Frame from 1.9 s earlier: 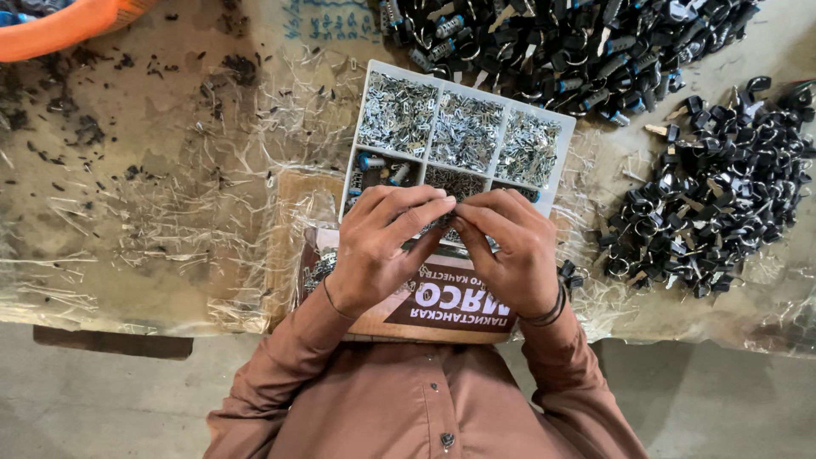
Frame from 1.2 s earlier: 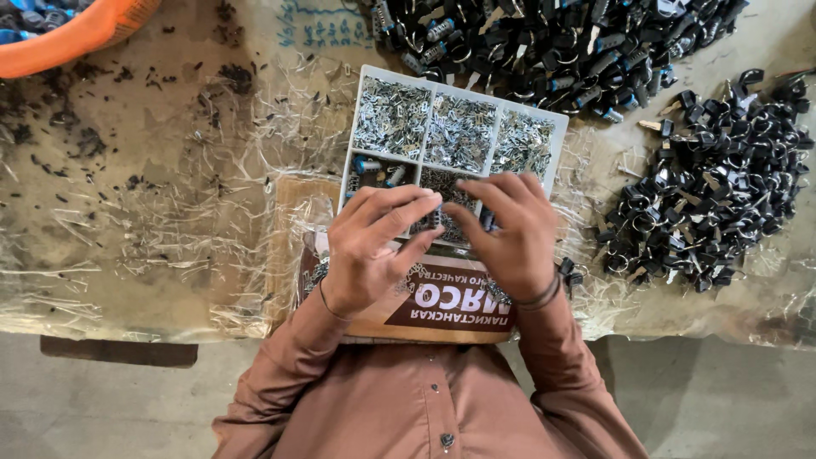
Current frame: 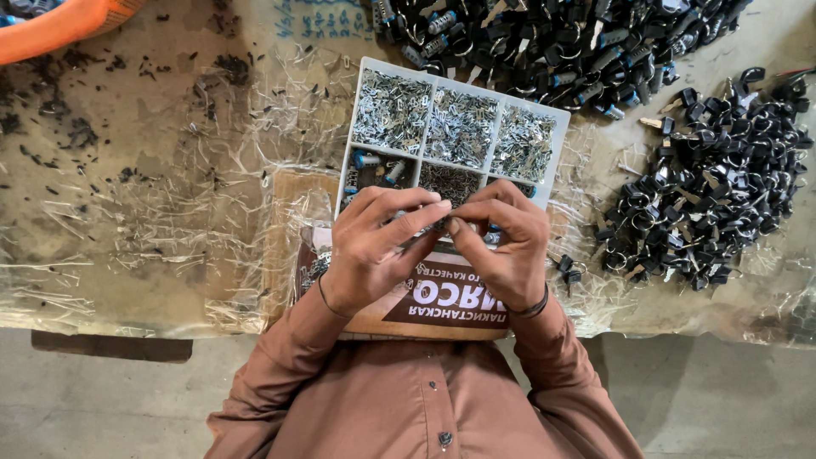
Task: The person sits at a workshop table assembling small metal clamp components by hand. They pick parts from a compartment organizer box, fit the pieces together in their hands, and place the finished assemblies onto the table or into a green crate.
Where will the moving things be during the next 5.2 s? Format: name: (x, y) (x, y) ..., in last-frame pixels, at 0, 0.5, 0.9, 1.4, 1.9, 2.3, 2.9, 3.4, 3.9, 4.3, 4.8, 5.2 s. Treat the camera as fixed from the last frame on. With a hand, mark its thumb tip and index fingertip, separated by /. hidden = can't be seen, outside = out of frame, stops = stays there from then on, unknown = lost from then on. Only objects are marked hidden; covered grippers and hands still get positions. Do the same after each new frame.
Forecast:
grey lock cylinder with blue cap: (442, 221) (439, 226) (441, 230) (445, 232) (447, 236) (448, 238) (443, 237) (440, 223) stops
left hand: (433, 231)/(443, 202) (437, 239)/(435, 205) (440, 241)/(438, 209) (445, 242)/(443, 212) (448, 243)/(448, 216) (450, 249)/(447, 219) (443, 247)/(446, 221) (439, 238)/(439, 205) stops
right hand: (455, 223)/(455, 213) (459, 225)/(453, 221) (459, 223)/(460, 223) (459, 221)/(464, 225) (460, 223)/(465, 228) (466, 231)/(461, 233) (454, 242)/(459, 235) (459, 187)/(467, 179) (466, 196)/(475, 195) (452, 214)/(456, 210) (457, 201)/(466, 188) (471, 207)/(481, 207)

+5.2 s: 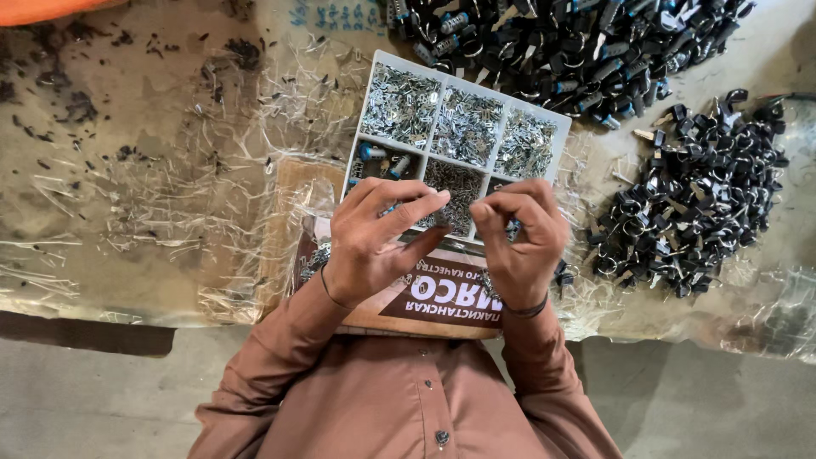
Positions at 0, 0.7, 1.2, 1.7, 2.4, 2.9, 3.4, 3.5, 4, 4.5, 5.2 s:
grey lock cylinder with blue cap: (442, 215) (445, 219) (439, 216) (442, 217) (444, 219) (425, 254) (390, 329) (384, 344) (264, 330) (331, 328) (337, 330)
left hand: (442, 227)/(442, 194) (444, 229)/(445, 197) (441, 227)/(442, 195) (440, 226)/(443, 195) (441, 230)/(444, 199) (431, 272)/(428, 232) (422, 345)/(433, 337) (382, 342)/(378, 325) (285, 346)/(242, 318) (344, 342)/(320, 313) (348, 345)/(326, 316)
right hand: (474, 203)/(483, 204) (457, 212)/(460, 210) (448, 218)/(455, 210) (456, 218)/(457, 214) (472, 209)/(476, 203) (426, 273)/(440, 227) (442, 350)/(427, 316) (419, 345)/(416, 316) (330, 321)/(351, 267) (377, 339)/(394, 306) (356, 337)/(372, 295)

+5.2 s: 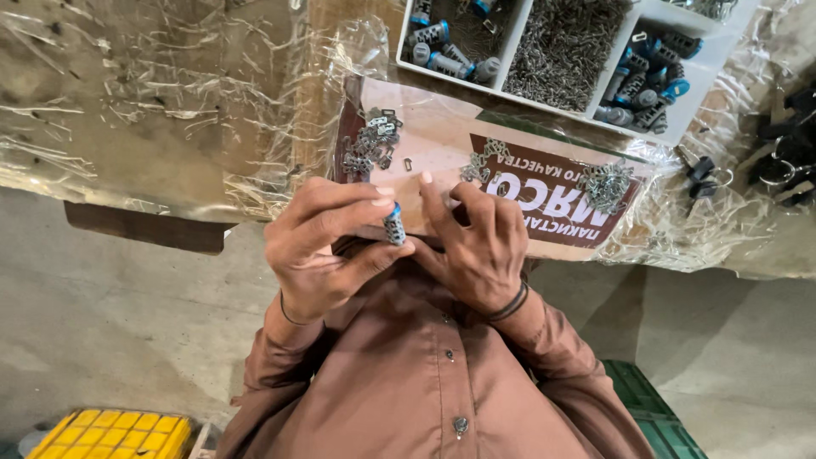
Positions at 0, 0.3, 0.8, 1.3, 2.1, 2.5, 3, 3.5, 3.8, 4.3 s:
grey lock cylinder with blue cap: (394, 226) (431, 245) (515, 284) (514, 284) (472, 267) (504, 280) (496, 281) (499, 266) (425, 262) (445, 268)
left hand: (407, 246)/(381, 206) (442, 270)/(430, 231) (502, 298)/(517, 263) (503, 295)/(524, 265) (470, 287)/(472, 248) (493, 292)/(508, 259) (490, 295)/(507, 264) (478, 285)/(505, 261) (431, 292)/(419, 249) (448, 296)/(444, 260)
right hand: (413, 241)/(435, 191) (481, 259)/(473, 249) (536, 280)/(559, 277) (519, 276)/(536, 273) (496, 279)/(506, 268) (517, 282)/(543, 290) (511, 276)/(560, 306) (512, 268)/(546, 253) (459, 241)/(477, 218) (495, 280)/(497, 276)

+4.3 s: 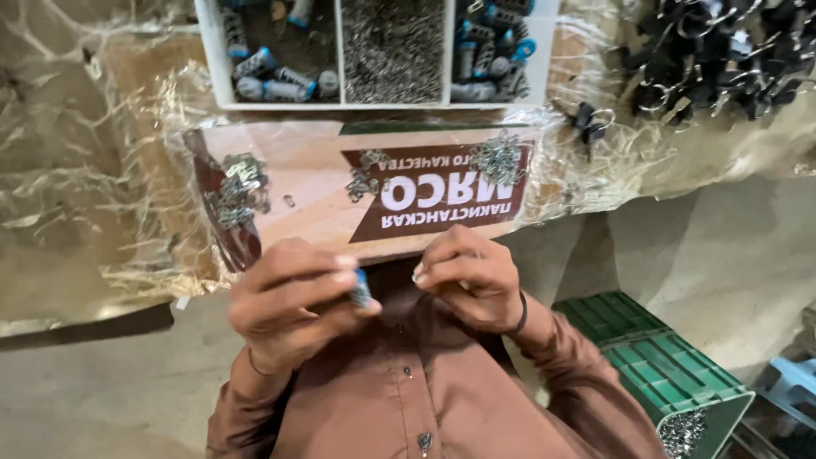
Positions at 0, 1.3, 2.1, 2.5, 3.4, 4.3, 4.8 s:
grey lock cylinder with blue cap: (360, 288) (410, 282) (429, 278) (430, 282) (416, 277) (439, 277) (439, 282)
left hand: (374, 313)/(352, 282) (411, 292)/(401, 266) (426, 285)/(425, 262) (429, 289)/(426, 263) (418, 297)/(408, 259) (434, 290)/(435, 259) (435, 293)/(436, 262)
right hand: (424, 277)/(421, 275) (420, 281)/(433, 281) (437, 277)/(454, 272) (443, 265)/(453, 270) (427, 241)/(478, 180) (450, 277)/(466, 279) (453, 272)/(493, 286)

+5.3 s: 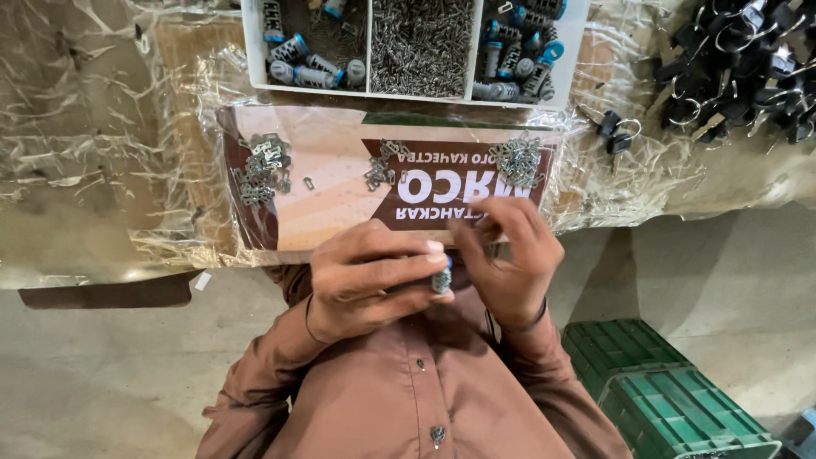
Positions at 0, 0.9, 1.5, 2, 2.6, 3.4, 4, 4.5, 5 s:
grey lock cylinder with blue cap: (441, 275) (424, 261) (448, 265) (451, 270) (382, 256) (427, 267) (439, 275) (454, 239) (471, 228)
black-headed keys on a ring: (615, 133) (615, 133) (615, 133) (615, 133) (615, 133) (615, 133) (615, 133) (615, 133) (541, 214)
left hand: (436, 289)/(437, 257) (427, 284)/(419, 243) (446, 284)/(443, 246) (446, 283)/(443, 252) (393, 272)/(368, 235) (433, 282)/(420, 253) (440, 289)/(432, 255) (440, 247)/(456, 231) (458, 239)/(472, 214)
right hand: (456, 228)/(478, 204) (434, 255)/(437, 224) (471, 274)/(478, 266) (464, 276)/(473, 255) (425, 254)/(422, 223) (473, 255)/(477, 250) (457, 276)/(468, 247) (597, 132)/(631, 109) (541, 210)/(563, 207)

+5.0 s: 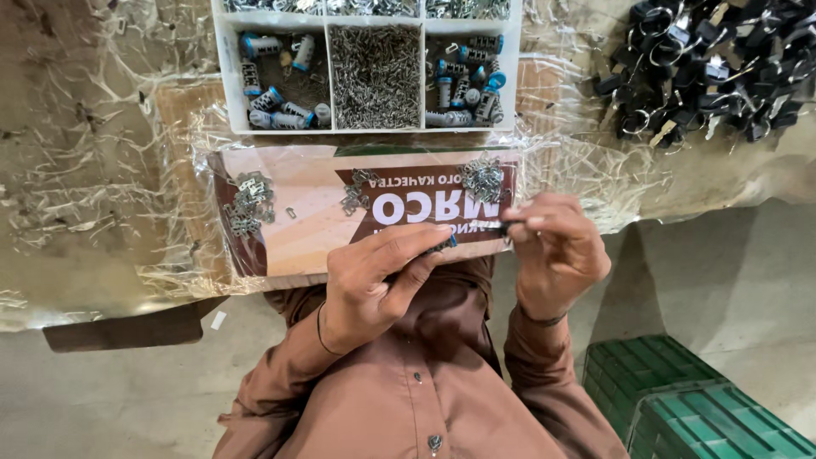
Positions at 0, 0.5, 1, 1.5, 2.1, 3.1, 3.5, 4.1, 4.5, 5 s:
grey lock cylinder with blue cap: (441, 244) (427, 256) (383, 248) (375, 254) (322, 246) (381, 265) (320, 248) (349, 254) (376, 263) (380, 259)
black-headed keys on a ring: (510, 227) (485, 245) (410, 235) (405, 241) (465, 225) (430, 206) stops
left hand: (432, 255)/(439, 231) (424, 262)/(428, 244) (384, 260)/(369, 235) (380, 260)/(363, 239) (320, 251)/(310, 238) (377, 273)/(363, 241) (326, 252)/(295, 227) (357, 263)/(336, 238) (379, 272)/(360, 245) (373, 278)/(367, 258)
right hand: (510, 223)/(530, 219) (482, 240)/(508, 239) (410, 247)/(416, 229) (408, 245)/(413, 227) (449, 216)/(450, 209) (420, 278)/(410, 275) (413, 229)/(421, 214) (415, 269)/(405, 266) (434, 270)/(437, 265) (402, 280)/(424, 286)

